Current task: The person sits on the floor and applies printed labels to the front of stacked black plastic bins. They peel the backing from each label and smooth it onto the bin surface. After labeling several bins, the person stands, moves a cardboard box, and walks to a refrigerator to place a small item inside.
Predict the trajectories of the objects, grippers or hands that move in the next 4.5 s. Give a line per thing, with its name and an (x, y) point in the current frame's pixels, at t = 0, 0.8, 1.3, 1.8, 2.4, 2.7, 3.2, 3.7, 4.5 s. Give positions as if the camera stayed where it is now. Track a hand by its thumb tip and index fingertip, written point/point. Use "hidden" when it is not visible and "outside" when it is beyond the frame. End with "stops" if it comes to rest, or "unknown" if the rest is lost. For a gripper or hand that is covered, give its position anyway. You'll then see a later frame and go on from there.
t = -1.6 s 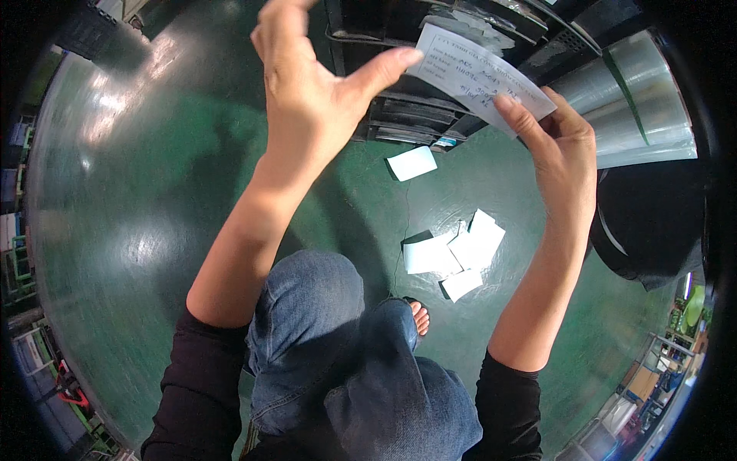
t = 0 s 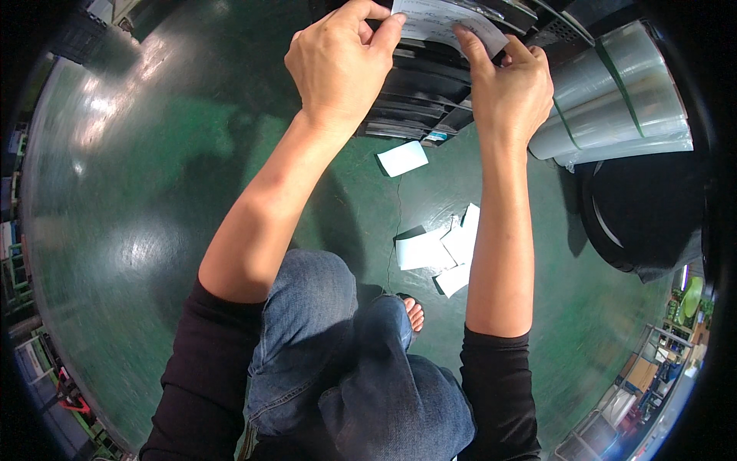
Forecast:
white handwritten label: (449, 23) (444, 20) (441, 21) (441, 20) (443, 22) (445, 19) (442, 22) (432, 32) (432, 32)
left hand: (393, 14)/(380, 20) (400, 16)/(378, 20) (398, 15)/(364, 22) outside (384, 1)/outside (386, 5)/outside (374, 6)/outside (323, 76)/(305, 55) (405, 77)/(394, 96)
right hand: (452, 32)/(495, 53) (457, 33)/(488, 41) (452, 30)/(494, 40) (457, 34)/(487, 40) (472, 38)/(495, 55) (433, 29)/(443, 24) (411, 47)/(412, 43) (459, 111)/(460, 104) (508, 10)/(482, 12)

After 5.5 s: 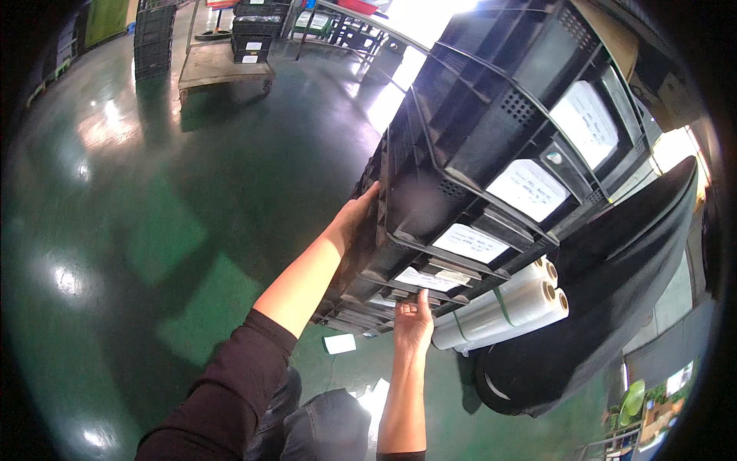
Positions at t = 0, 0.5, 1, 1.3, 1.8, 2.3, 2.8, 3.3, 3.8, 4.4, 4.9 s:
white handwritten label: (386, 301) (383, 308) hidden hidden hidden hidden hidden hidden hidden (443, 50) (437, 46)
stack of five labeled black bins: (484, 190) (485, 183) (475, 181) (466, 191) (376, 185) (237, 7) (289, 0) (416, 49) (466, 83) (485, 84) (458, 59)
left hand: (373, 187)/(384, 206) (370, 205)/(366, 211) (347, 213)/(340, 215) (344, 216)/(341, 214) unknown
right hand: (425, 291)/(423, 288) (423, 298)/(427, 299) (404, 316)/(414, 311) (394, 325)/(402, 316) (365, 314)/(373, 302) (246, 81)/(261, 85) (302, 45)/(310, 48) (387, 64)/(394, 69) (420, 73)/(424, 79) (449, 85)/(454, 90) (450, 85)/(450, 93)

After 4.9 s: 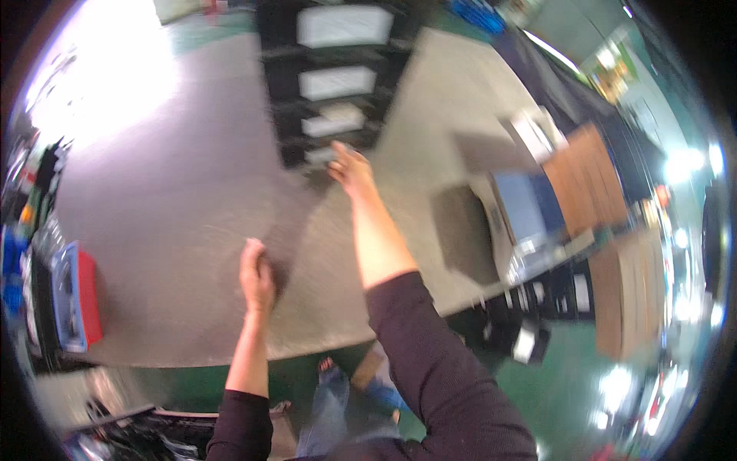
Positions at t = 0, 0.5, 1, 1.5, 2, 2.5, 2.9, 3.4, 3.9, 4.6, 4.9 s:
flattened blue Aquafina carton: (378, 380) (378, 380) (378, 380) (408, 367) (444, 416) outside (550, 446) (611, 422) (635, 410) (689, 315) (663, 320)
brown cardboard box: (628, 294) (628, 294) (628, 294) (628, 294) (628, 294) (628, 294) (614, 281) (636, 287) (646, 279) (626, 319) (626, 319)
left hand: (262, 261)/(260, 245) (276, 323)/(274, 310) (376, 405)/(371, 404) (371, 390)/(366, 392) (463, 443)/(456, 448) (573, 349)/(563, 337) (582, 347)/(580, 339) (611, 346)/(610, 336) (628, 337)/(628, 326) (624, 366)/(621, 336) (612, 353)/(616, 339)
right hand: (337, 147)/(342, 151) (423, 418)/(419, 413) (441, 417)/(441, 415) (434, 415)/(436, 409) (454, 438)/(455, 427) outside outside (608, 459)/(614, 454) (628, 448)/(634, 448) unknown

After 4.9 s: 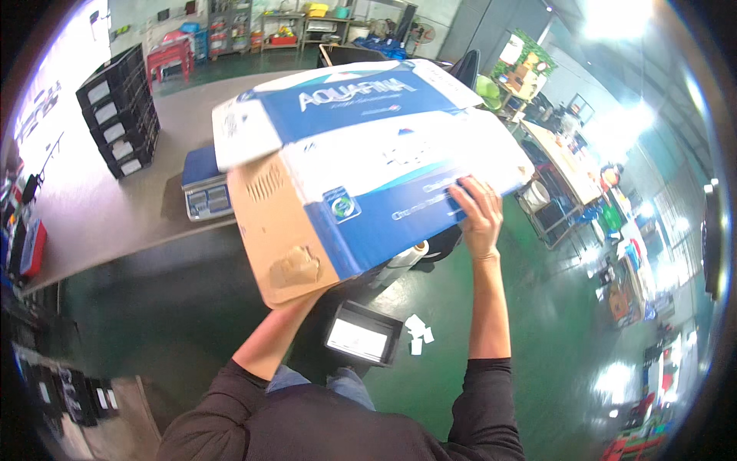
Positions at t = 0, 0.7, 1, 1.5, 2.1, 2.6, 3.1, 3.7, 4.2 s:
short stack of black bins: (363, 334) (363, 334) (363, 334) (363, 334) (348, 325) (340, 320) stops
flattened blue Aquafina carton: (368, 161) (375, 193) (482, 205) hidden hidden hidden hidden hidden hidden
pale blue backing paper: (416, 347) (416, 347) (416, 347) (416, 347) (416, 347) (416, 347) (416, 347) (412, 348) (427, 336)
left hand: (343, 250)/(333, 227) (332, 235)/(315, 214) (327, 228)/(299, 203) (316, 328)/(299, 323) (314, 347)/(308, 346) (317, 348)/(306, 345) (383, 353)/(380, 338) (387, 349)/(378, 341) (395, 343)/(393, 340)
right hand: (468, 200)/(455, 185) (451, 200)/(439, 184) (452, 218)/(460, 209) (401, 360)/(406, 344) (385, 325)/(383, 322) (387, 311)/(379, 310) (384, 346)/(385, 343) (409, 351)/(422, 347) (424, 336)/(428, 335)

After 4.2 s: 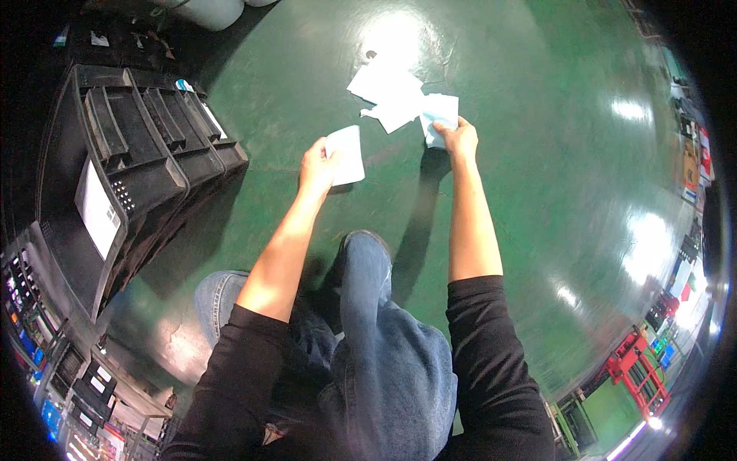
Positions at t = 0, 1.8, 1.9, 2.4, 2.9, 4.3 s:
pale blue backing paper: (344, 156) (324, 147) (324, 144) (317, 129) (299, 161) (301, 240)
pale blue backing paper: (391, 98) (375, 93) (369, 94) (328, 141) hidden hidden
white paper slip: (375, 83) (375, 83) (375, 83) (375, 83) (375, 83) (393, 88)
left hand: (340, 151)/(336, 142) (305, 139)/(317, 134) (302, 136)/(317, 132) (316, 121)/(322, 107) (293, 139)/(300, 112) (301, 233)/(308, 178)
right hand: (430, 119)/(443, 115) (361, 111)/(377, 90) (357, 110)/(373, 91) (333, 138)/(337, 122) (324, 191)/(319, 148) (397, 74)/(415, 71)

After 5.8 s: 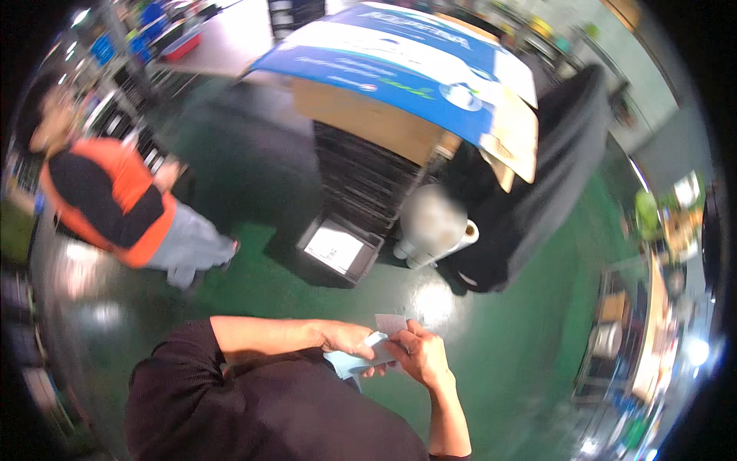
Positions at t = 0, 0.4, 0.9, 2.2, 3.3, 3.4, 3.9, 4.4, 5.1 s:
pale blue backing paper: (355, 358) (307, 330) (214, 232) (429, 415) (588, 439) (598, 436) outside (608, 445) (612, 456)
white paper slip: (390, 327) (325, 276) (204, 199) outside (578, 460) (598, 456) outside (605, 451) outside
left hand: (373, 364)/(391, 364) (326, 330)/(335, 336) (216, 234)/(222, 240) (427, 426)/(423, 423) (588, 445)/(585, 442) (598, 441)/(596, 439) outside (607, 449)/(607, 445) (611, 460)/(611, 456)
right hand: (386, 345)/(393, 339) (323, 306)/(334, 290) (194, 219)/(216, 210) outside/(473, 459) outside/(578, 460) (598, 459)/(600, 455) outside outside outside

